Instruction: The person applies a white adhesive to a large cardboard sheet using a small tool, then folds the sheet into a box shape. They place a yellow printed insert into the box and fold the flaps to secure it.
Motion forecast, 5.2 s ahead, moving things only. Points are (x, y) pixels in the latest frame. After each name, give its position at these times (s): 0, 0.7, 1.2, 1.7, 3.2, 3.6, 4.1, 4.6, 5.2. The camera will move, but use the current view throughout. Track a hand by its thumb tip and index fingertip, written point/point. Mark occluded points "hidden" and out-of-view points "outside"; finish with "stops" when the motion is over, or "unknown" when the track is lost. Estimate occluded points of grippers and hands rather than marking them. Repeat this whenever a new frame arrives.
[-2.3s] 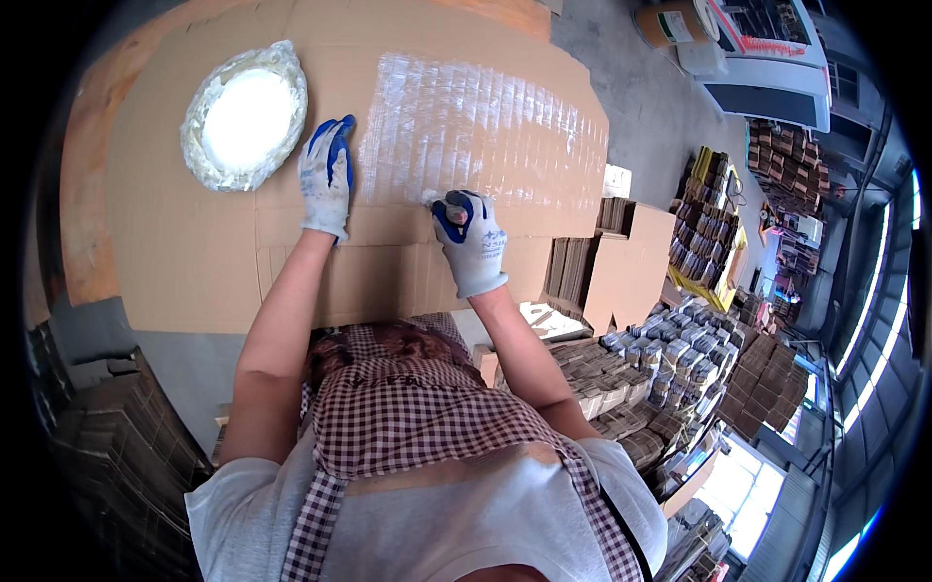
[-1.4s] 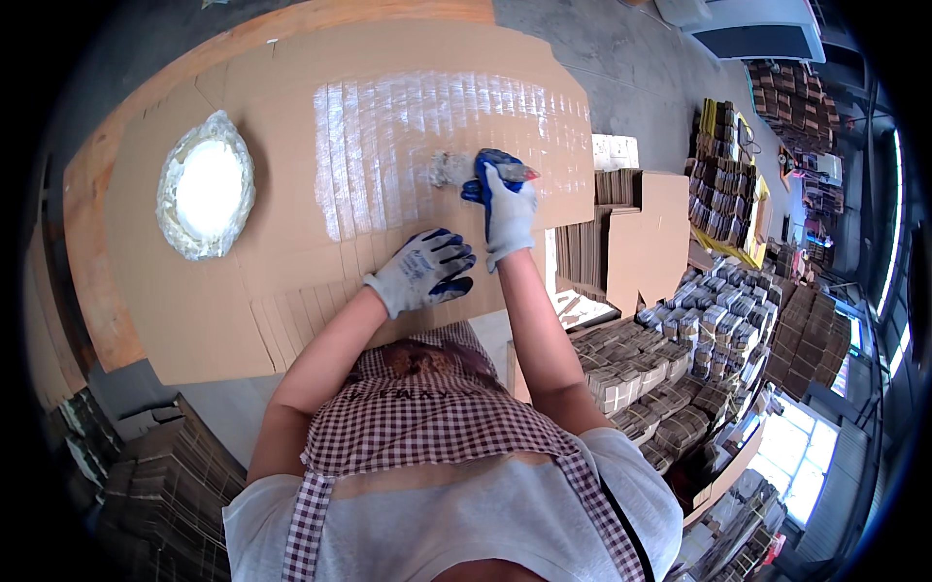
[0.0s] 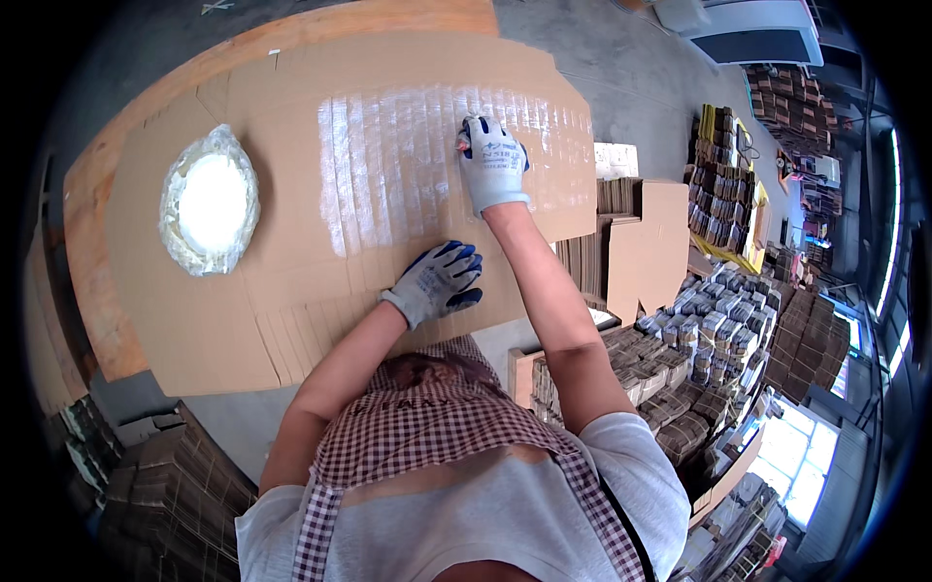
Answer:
glue brush with red-tipped handle: (466, 141) (482, 128) (486, 121) (471, 108) (566, 100) (574, 103) (602, 111) (573, 124) (516, 138)
left hand: (476, 297)/(477, 271) (474, 299)/(476, 272) (473, 299)/(475, 273) (471, 300)/(475, 275) (498, 299)/(499, 274) stops
right hand: (464, 151)/(464, 124) (480, 142)/(484, 116) (483, 132)/(484, 113) (473, 123)/(475, 105) (562, 98)/(578, 99) (569, 103)/(587, 100) (593, 105)/(609, 105) (559, 128)/(571, 121) (513, 147)/(521, 134)

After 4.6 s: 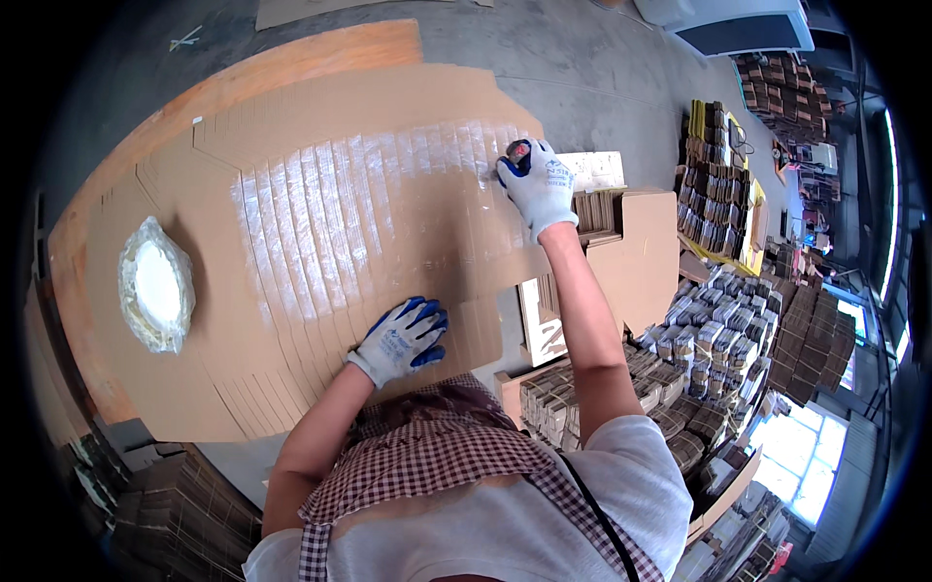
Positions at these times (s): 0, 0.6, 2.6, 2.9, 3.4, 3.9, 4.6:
glue brush with red-tipped handle: (514, 154) (442, 183) (401, 257) (414, 277) (453, 276) (472, 263) (459, 241)
left hand: (442, 352)/(443, 323) (446, 350)/(448, 318) (444, 346)/(444, 329) (441, 346)/(447, 325) (440, 348)/(447, 318) (438, 345)/(441, 319) (481, 349)/(475, 314)
right hand: (497, 162)/(514, 150) (438, 194)/(449, 177) (387, 273)/(391, 246) (403, 289)/(409, 268) (451, 278)/(467, 259) (458, 278)/(480, 258) (466, 260)/(467, 235)

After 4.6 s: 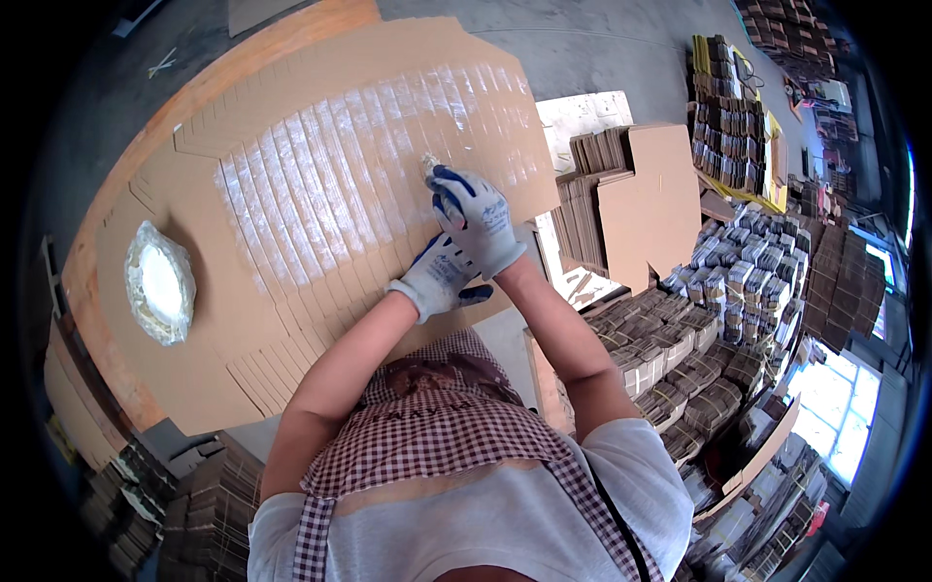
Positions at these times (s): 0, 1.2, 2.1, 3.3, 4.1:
glue brush with red-tipped handle: (440, 183) (470, 130) (472, 117) (528, 74) (521, 62)
left hand: (486, 297)/(478, 261) (482, 285)/(485, 244) (482, 287)/(483, 247) (481, 286)/(484, 243) (568, 205)/(570, 185)
right hand: (451, 203)/(447, 176) (471, 152)/(461, 129) (462, 144)/(450, 120) (516, 80)/(530, 68) (517, 56)/(533, 59)

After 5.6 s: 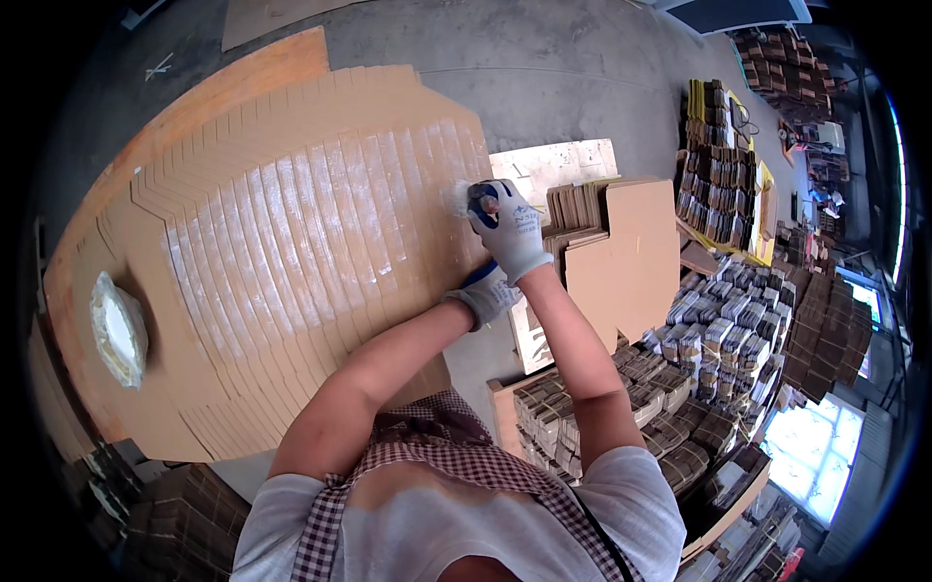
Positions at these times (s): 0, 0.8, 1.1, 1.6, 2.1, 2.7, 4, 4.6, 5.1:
glue brush with red-tipped handle: (478, 201) (441, 259) (443, 258) (409, 253) (415, 250) (388, 314) (464, 227) (534, 209) (519, 171)
left hand: (525, 286)/(534, 277) (470, 346)/(475, 324) (447, 355)/(450, 330) (445, 355)/(448, 322) (446, 356)/(451, 324) (442, 351)/(451, 318) (508, 280)/(519, 261) (512, 283)/(524, 265) (506, 285)/(510, 274)
right hand: (475, 211)/(478, 194) (440, 270)/(444, 241) (432, 271)/(436, 245) (422, 276)/(409, 245) (418, 289)/(399, 268) (411, 348)/(382, 330) (466, 237)/(474, 214) (520, 214)/(531, 200) (507, 180)/(519, 166)

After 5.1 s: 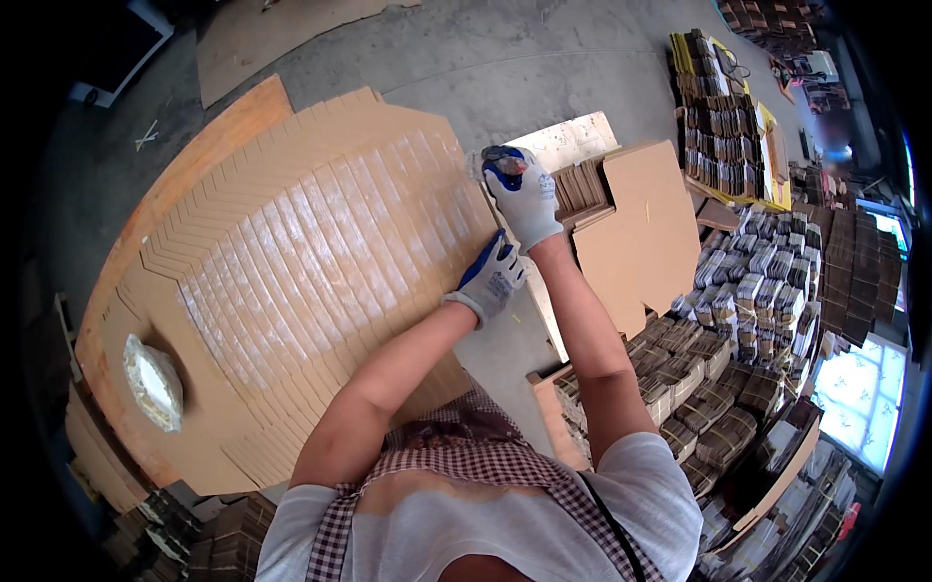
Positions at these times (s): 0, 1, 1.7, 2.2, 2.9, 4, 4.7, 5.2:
glue brush with red-tipped handle: (498, 164) (479, 118) (443, 122) (504, 233) (524, 253) (510, 233) (511, 204) (507, 178)
left hand: (514, 279)/(518, 267) (520, 279)/(518, 273) (520, 269)/(527, 250) (521, 271)/(531, 253) (516, 287)/(524, 277) stops
right hand: (488, 176)/(498, 160) (470, 118)/(492, 109) (438, 122)/(459, 108) (499, 239)/(507, 218) (535, 272)/(518, 257) (521, 255)/(504, 242) (513, 215)/(520, 198) (511, 180)/(519, 173)

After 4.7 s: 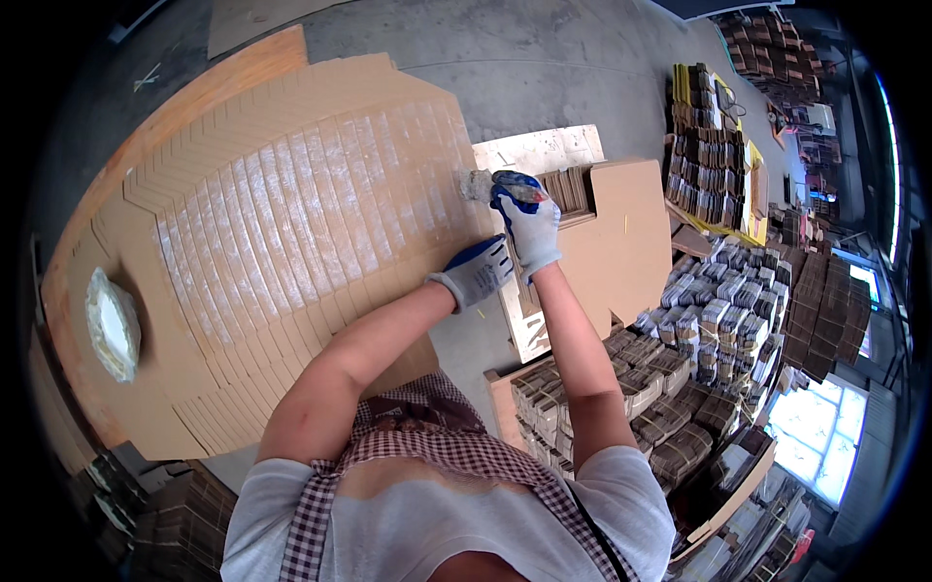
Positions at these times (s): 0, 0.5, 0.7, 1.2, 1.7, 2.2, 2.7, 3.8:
glue brush with red-tipped handle: (502, 188) (501, 164) (536, 163) (509, 161) (461, 186) (463, 151) (487, 110) (495, 232)
left hand: (499, 271)/(499, 267) (499, 271)/(501, 265) (498, 275)/(501, 267) (497, 274)/(499, 271) (504, 269)/(510, 267) (498, 273)/(500, 269) (501, 275)/(500, 272) (465, 313)/(469, 305)
right hand: (503, 198)/(511, 184) (504, 166)/(512, 162) (527, 166)/(537, 160) (498, 175)/(503, 153) (477, 206)/(464, 181) (471, 169)/(462, 147) (483, 111)/(502, 102) (493, 234)/(507, 221)

